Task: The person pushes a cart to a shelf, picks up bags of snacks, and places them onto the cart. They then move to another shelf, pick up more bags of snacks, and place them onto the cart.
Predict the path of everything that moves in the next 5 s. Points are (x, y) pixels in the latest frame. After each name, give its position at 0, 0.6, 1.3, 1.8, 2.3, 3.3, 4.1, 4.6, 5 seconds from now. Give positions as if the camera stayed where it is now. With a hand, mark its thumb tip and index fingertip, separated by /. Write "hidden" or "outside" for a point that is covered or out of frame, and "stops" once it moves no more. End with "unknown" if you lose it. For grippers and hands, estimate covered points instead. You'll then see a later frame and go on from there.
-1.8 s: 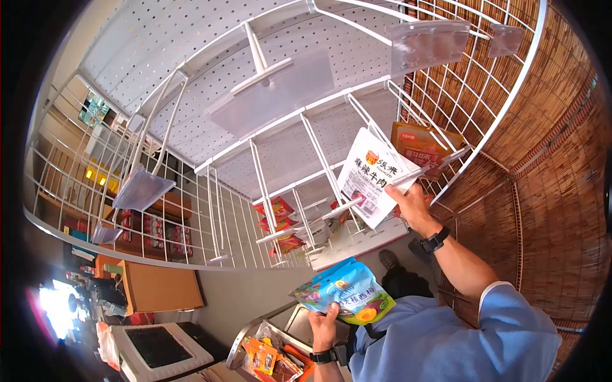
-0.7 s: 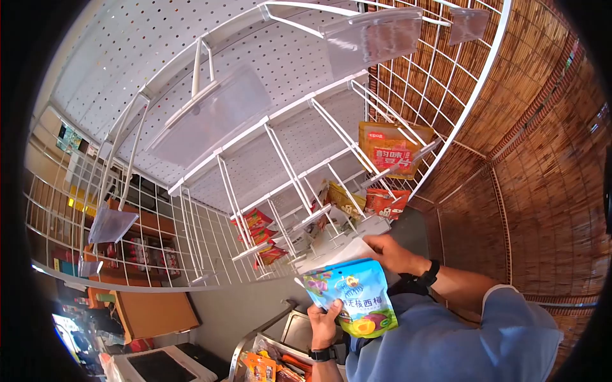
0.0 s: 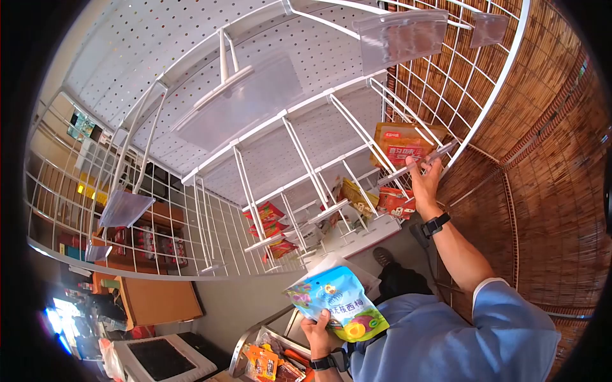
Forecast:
blue and green prune bags: (340, 304) (337, 307) (339, 312) (340, 309) (343, 306) (332, 316) (361, 376) outside outside
white spicy beef snack bags: (342, 265) (332, 274) (331, 282) (314, 279) (302, 302) (286, 331) (342, 365) (324, 381) (332, 373)
amber snack bag with red label: (405, 146) (390, 148) (380, 144) (410, 190) (383, 258) (279, 301) (297, 374) stops
left hand: (326, 312)/(324, 306) (324, 317)/(322, 309) (327, 320)/(326, 312) (327, 314)/(328, 308) (326, 311)/(330, 304) (328, 329)/(322, 321) (371, 381)/(367, 377) outside outside
right hand: (409, 158)/(430, 151) (409, 148)/(417, 147) (399, 150)/(400, 142) (434, 188)/(429, 174) (384, 266)/(379, 254) (301, 285)/(297, 290) (305, 365)/(294, 362) (349, 240)/(349, 239) (374, 232)/(373, 232)

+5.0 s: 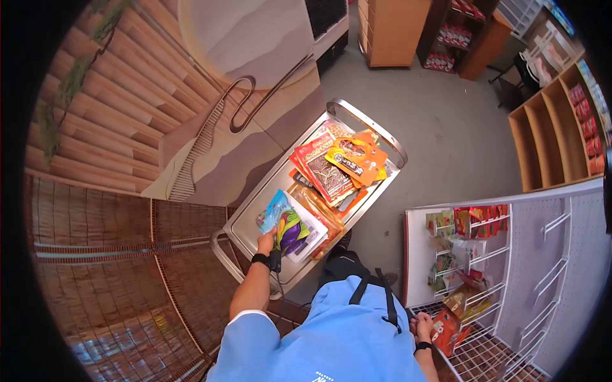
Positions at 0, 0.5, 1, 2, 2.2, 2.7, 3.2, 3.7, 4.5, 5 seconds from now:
blue and green prune bags: (283, 222) (259, 197) (290, 211) (299, 209) (299, 205) (283, 201) (296, 209) (302, 205) (314, 201) (313, 205)
white spicy beef snack bags: (310, 232) (288, 192) (296, 183) (292, 182) (299, 180) (295, 182) (279, 198) stops
left hand: (276, 227)/(273, 230) (256, 208)/(261, 203) (307, 212)/(313, 205) (291, 208)/(268, 212) (305, 196)/(275, 186) (315, 194)/(295, 184) (285, 193)/(258, 201) (305, 212)/(271, 210) (305, 219)/(312, 216) (291, 211)/(278, 221)

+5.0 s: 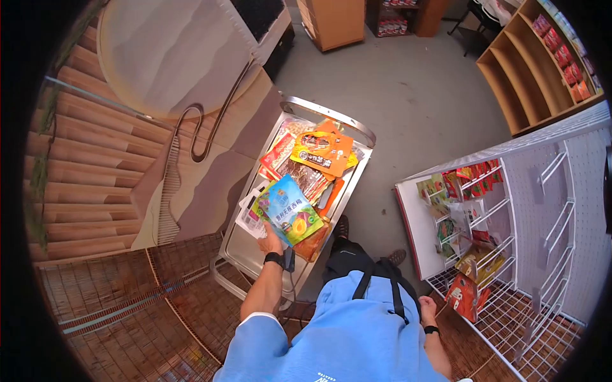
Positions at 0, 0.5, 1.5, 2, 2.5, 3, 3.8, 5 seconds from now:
blue and green prune bags: (289, 209) (278, 208) (277, 204) (282, 205) stops
white snack bags with green dots: (466, 215) (466, 215) (465, 208) (443, 223) (401, 254) (398, 255) (367, 251) (370, 247)
red and white konjac snack bags: (482, 239) (482, 239) (482, 239) (482, 239) (482, 239) (482, 239) (477, 237) (403, 232)
left hand: (269, 221)/(258, 234) (283, 216)/(286, 223) (286, 222)/(268, 219) (330, 237)/(320, 223) (395, 266)/(398, 234) (408, 271)/(409, 268) (370, 264)/(370, 261) (361, 257)/(366, 252)
right hand: (420, 299)/(419, 298) (427, 289)/(428, 288) (482, 223)/(493, 219) (465, 238)/(466, 237) (425, 275)/(427, 272) (427, 282)/(429, 275) (490, 248)/(490, 246) (422, 246)/(428, 245)

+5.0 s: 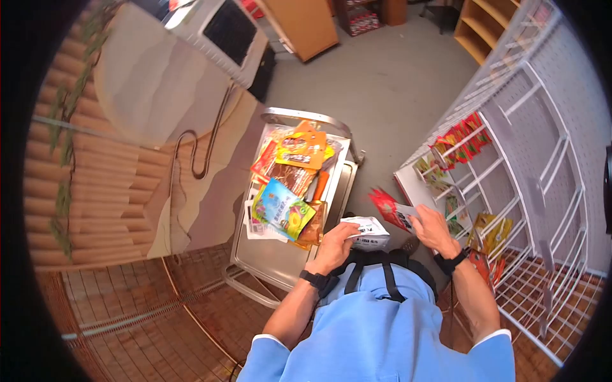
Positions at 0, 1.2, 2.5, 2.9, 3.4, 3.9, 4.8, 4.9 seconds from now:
white snack bags with green dots: (365, 233) (288, 269) (305, 235) (307, 229) (311, 224) (329, 215) (347, 212) (345, 214)
white snack bag with orange sticks pictured: hidden hidden hidden hidden (283, 233) (276, 240) (289, 249) (291, 248)
red and white konjac snack bags: (394, 210) (258, 160) (292, 174) stops
left hand: (353, 239)/(357, 233) (264, 283)/(266, 283) (272, 243)/(274, 238) (274, 237)/(275, 234) (268, 237)/(272, 233) (255, 246)/(257, 243) (267, 246)/(259, 252) (268, 247)/(257, 256)
right hand: (412, 218)/(419, 216) (255, 155)/(250, 147) (339, 213)/(332, 214) (328, 226)/(333, 217) (333, 228)/(331, 227) (347, 221)/(344, 217) (364, 216)/(362, 214) (362, 218)/(363, 215)

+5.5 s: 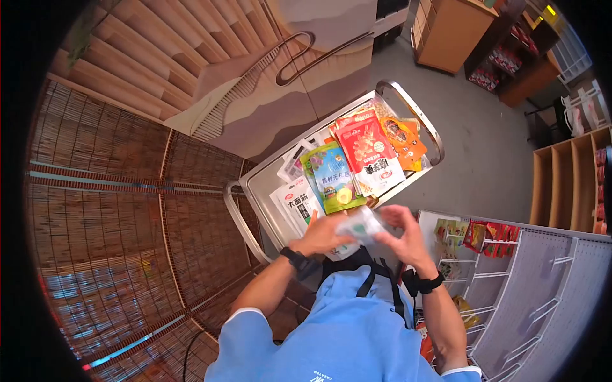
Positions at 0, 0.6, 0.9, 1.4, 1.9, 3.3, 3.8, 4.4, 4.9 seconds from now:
white snack bags with green dots: (358, 228) (300, 192) (292, 191) (297, 196) (308, 200) stops
mustard yellow snack bag: (465, 311) (465, 311) (465, 311) (465, 311) (465, 311) (440, 325) (432, 315) (420, 276) (412, 266)
left hand: (354, 242)/(354, 218) (304, 191)/(278, 196) (297, 191)/(275, 182) (298, 167)/(277, 159) (389, 183)/(385, 161) (417, 257)/(422, 244) (421, 293)/(442, 281) (413, 273)/(412, 267) (406, 260)/(406, 252)
right hand: (378, 234)/(387, 212) (402, 259)/(406, 255) (418, 270)/(419, 269) (411, 323)/(412, 327) (446, 338)/(447, 332) (429, 339)/(428, 336) (431, 318)/(430, 316) (420, 354)/(425, 362) (428, 356)/(438, 361)

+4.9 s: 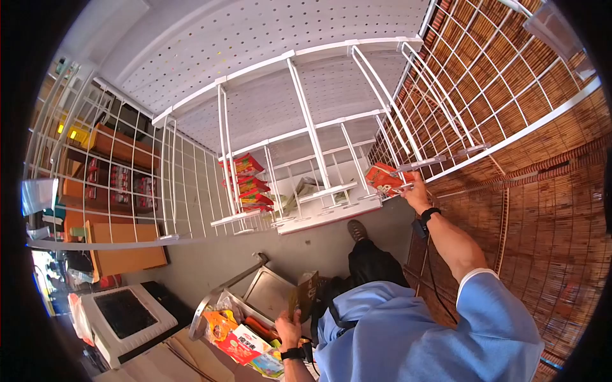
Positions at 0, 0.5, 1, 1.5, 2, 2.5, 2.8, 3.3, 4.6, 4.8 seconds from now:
mustard yellow snack bag: (304, 296) (295, 300) (283, 302) (244, 338) outside outside outside outside outside outside
red-orange snack bag: (387, 180) (393, 182) (388, 221) (392, 219) (395, 217) (361, 225) (365, 225) (356, 228) (309, 346) (322, 375)
left hand: (298, 311)/(292, 313) (296, 315)/(291, 319) (295, 315)/(292, 317) (277, 326)/(273, 324) (255, 365)/(251, 359) outside outside (318, 376)/(315, 375) (305, 381)/(301, 380) outside
right hand: (406, 188)/(407, 170) (402, 189)/(401, 188) (398, 229)/(399, 230) (414, 248)/(414, 249) (392, 235)/(392, 234) (366, 231)/(368, 229) (368, 236)/(369, 233) (356, 237)/(357, 235) (266, 345)/(260, 338) (278, 328)/(276, 324)

